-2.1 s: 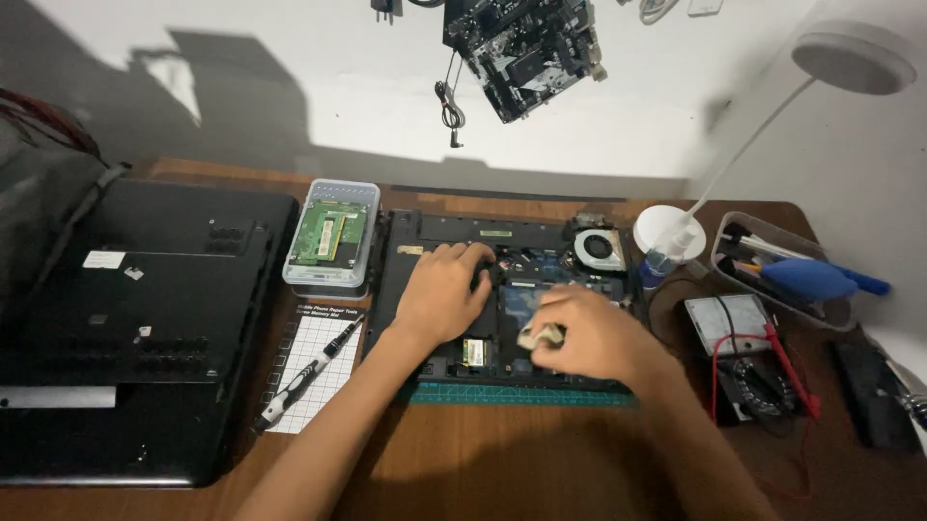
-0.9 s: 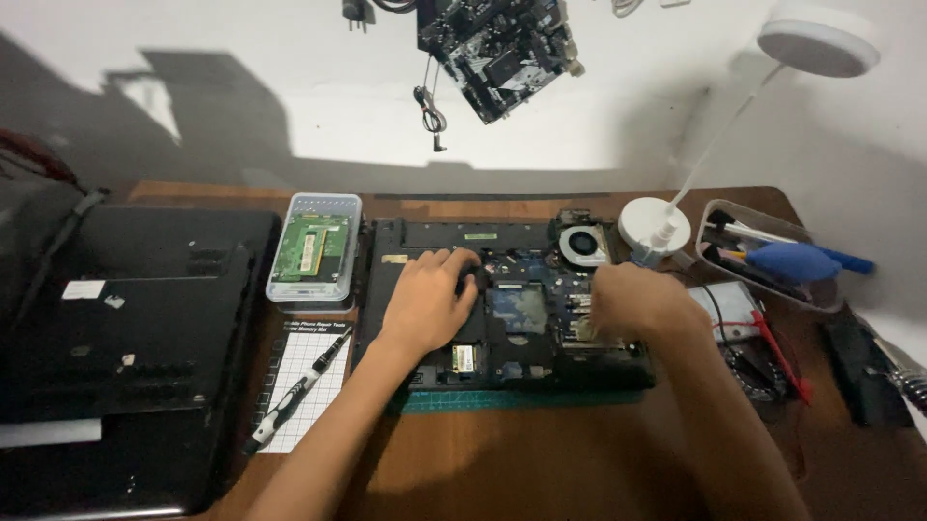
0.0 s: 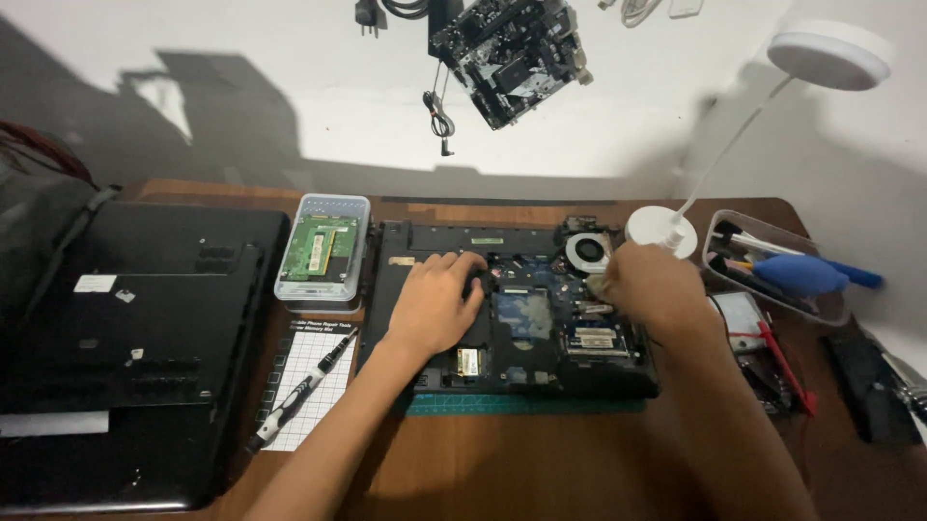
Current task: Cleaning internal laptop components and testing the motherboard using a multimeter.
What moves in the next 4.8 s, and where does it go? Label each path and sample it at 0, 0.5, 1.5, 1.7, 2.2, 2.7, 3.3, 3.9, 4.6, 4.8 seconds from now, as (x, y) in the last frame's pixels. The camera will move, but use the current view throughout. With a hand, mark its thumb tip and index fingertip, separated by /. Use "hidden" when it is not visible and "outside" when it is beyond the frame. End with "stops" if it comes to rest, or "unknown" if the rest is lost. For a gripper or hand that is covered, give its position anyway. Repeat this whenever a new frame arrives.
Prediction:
small beige cleaning cloth: (598, 285) (597, 272) (572, 262) (528, 264) (524, 265) (541, 275) (589, 262) (606, 231) (602, 252) (607, 257)
right hand: (615, 292)/(616, 291) (605, 286)/(610, 288) (567, 269)/(565, 259) (538, 269)/(529, 263) (544, 269)/(533, 272) (550, 273)/(539, 274) (595, 283)/(601, 289) (614, 257)/(603, 253) (613, 271)/(613, 271) (615, 273)/(623, 272)

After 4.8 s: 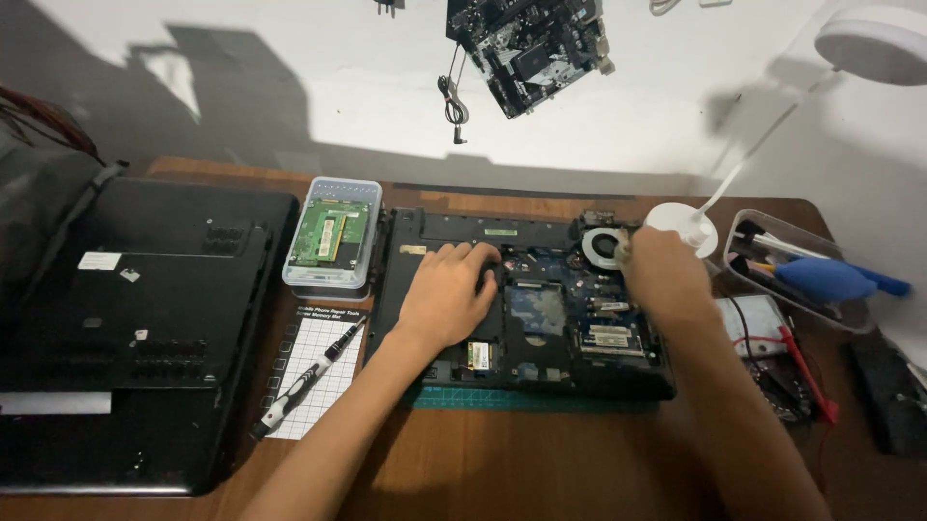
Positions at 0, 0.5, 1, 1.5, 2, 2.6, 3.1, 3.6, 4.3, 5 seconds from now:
small beige cleaning cloth: (623, 253) (599, 248) (598, 238) (613, 244) (603, 245) (561, 266) (562, 266) (528, 316) (517, 337) (518, 309)
right hand: (630, 270)/(638, 269) (604, 264)/(610, 266) (601, 246)/(599, 249) (614, 249)/(622, 255) (615, 249)/(609, 254) (566, 276)/(556, 272) (564, 275)/(561, 270) (535, 325)/(533, 323) (516, 336)/(520, 345) (526, 309)/(523, 315)

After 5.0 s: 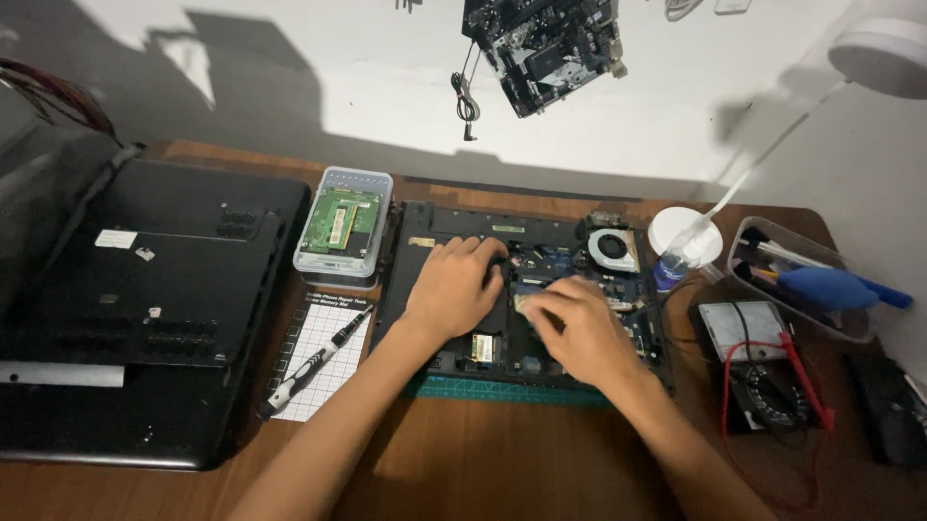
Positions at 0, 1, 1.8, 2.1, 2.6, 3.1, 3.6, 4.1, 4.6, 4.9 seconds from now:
small beige cleaning cloth: (521, 304) (542, 296) (536, 366) (518, 323) (549, 316) (540, 297) (517, 300) (520, 301) (519, 295) (559, 281)
right hand: (530, 305)/(526, 310) (557, 302)/(543, 296) (548, 376)/(536, 379) (527, 329)/(530, 342) (561, 328)/(554, 333) (550, 300)/(538, 304) (530, 308)/(531, 315) (536, 308)/(534, 314) (527, 303)/(536, 311) (569, 287)/(559, 299)

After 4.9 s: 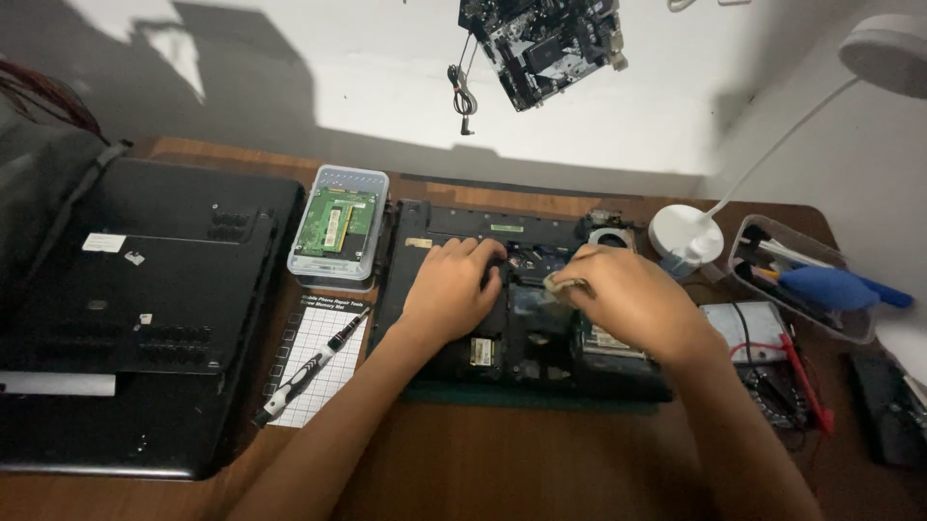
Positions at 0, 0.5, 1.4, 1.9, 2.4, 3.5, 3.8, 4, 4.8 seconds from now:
small beige cleaning cloth: (559, 284) (536, 304) (538, 329) (537, 330) (537, 330) (538, 330) (540, 331) (543, 327) (732, 295)
right hand: (570, 290)/(559, 302) (550, 314)/(544, 317) (541, 334)/(537, 335) (545, 331)/(533, 334) (544, 332)/(533, 336) (550, 329)/(537, 332) (551, 336)/(537, 330) (554, 338)/(540, 331) (742, 305)/(743, 281)

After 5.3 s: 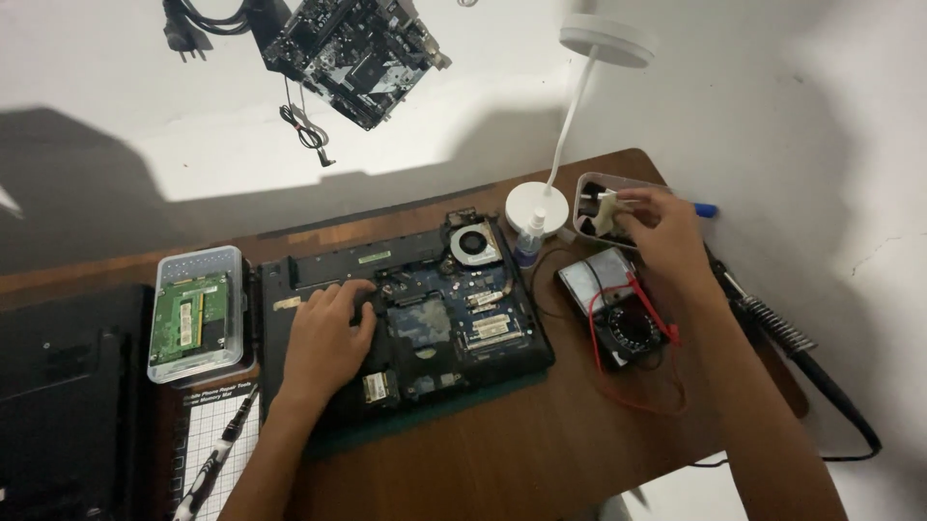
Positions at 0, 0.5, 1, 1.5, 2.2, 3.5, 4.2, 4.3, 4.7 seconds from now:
red multimeter probe: (646, 301) (646, 301) (646, 301) (646, 301) (646, 301) (633, 319) (641, 321) (627, 326) (579, 318)
black multimeter probe: hidden hidden hidden hidden hidden hidden (642, 301) (629, 305) (583, 309)
analog multimeter: (613, 308) (613, 308) (613, 308) (613, 308) (613, 308) (595, 323) stops
left hand: (369, 307)/(372, 291) (371, 307)/(374, 291) (368, 305)/(374, 289) (370, 306)/(374, 292) (391, 314)/(398, 298) (626, 402)/(621, 365) (635, 389)/(621, 336) (627, 387)/(619, 333) (574, 370)/(571, 319)
right hand: (612, 219)/(613, 197) (599, 221)/(599, 211) (605, 226)/(593, 217) (609, 228)/(592, 215) (634, 284)/(640, 265) (628, 343)/(639, 329) (637, 348)/(638, 340) (626, 358)/(626, 349) (578, 351)/(570, 343)

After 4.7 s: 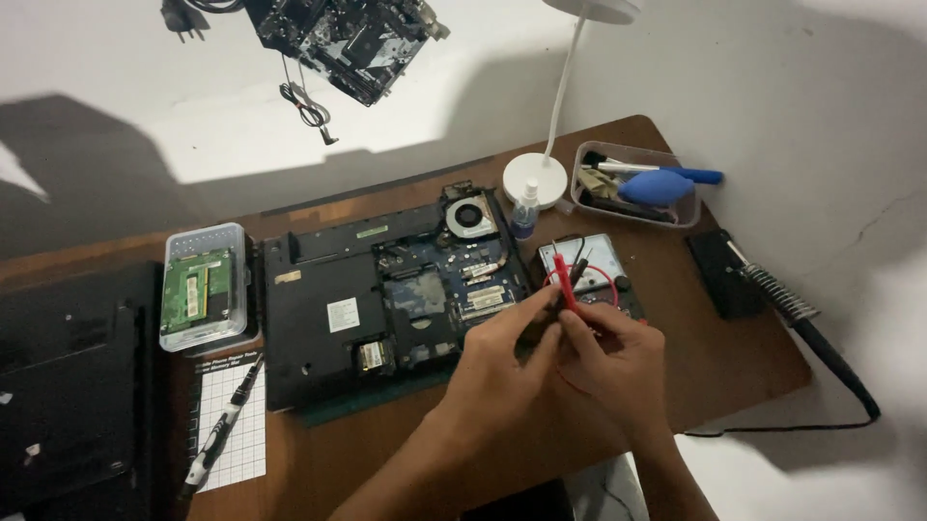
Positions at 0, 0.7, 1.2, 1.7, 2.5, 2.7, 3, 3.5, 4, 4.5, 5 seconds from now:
red multimeter probe: (566, 284) (534, 279) (499, 281) (432, 312) (424, 320) (423, 321) (422, 325) (421, 326) (412, 328) (399, 326) (410, 308)
black multimeter probe: (574, 276) (526, 275) (440, 282) (407, 315) (411, 327) (414, 327) (413, 327) (411, 326) (403, 325) (403, 326) (407, 309)
left hand: (559, 334)/(556, 284) (516, 295)/(518, 257) (427, 323)/(434, 286) (398, 354)/(399, 319) (402, 361)/(403, 334) (403, 362)/(406, 335) (404, 363)/(407, 337) (400, 362)/(403, 334) (395, 360)/(395, 335) (395, 360)/(392, 335) (387, 348)/(396, 317)
right hand: (566, 317)/(560, 309) (532, 293)/(534, 281) (517, 300)/(510, 277) (460, 325)/(449, 303) (453, 330)/(445, 314) (452, 329)/(444, 315) (450, 332)/(438, 317) (451, 334)/(437, 317) (447, 335)/(435, 317) (439, 330)/(424, 316) (448, 313)/(433, 295)

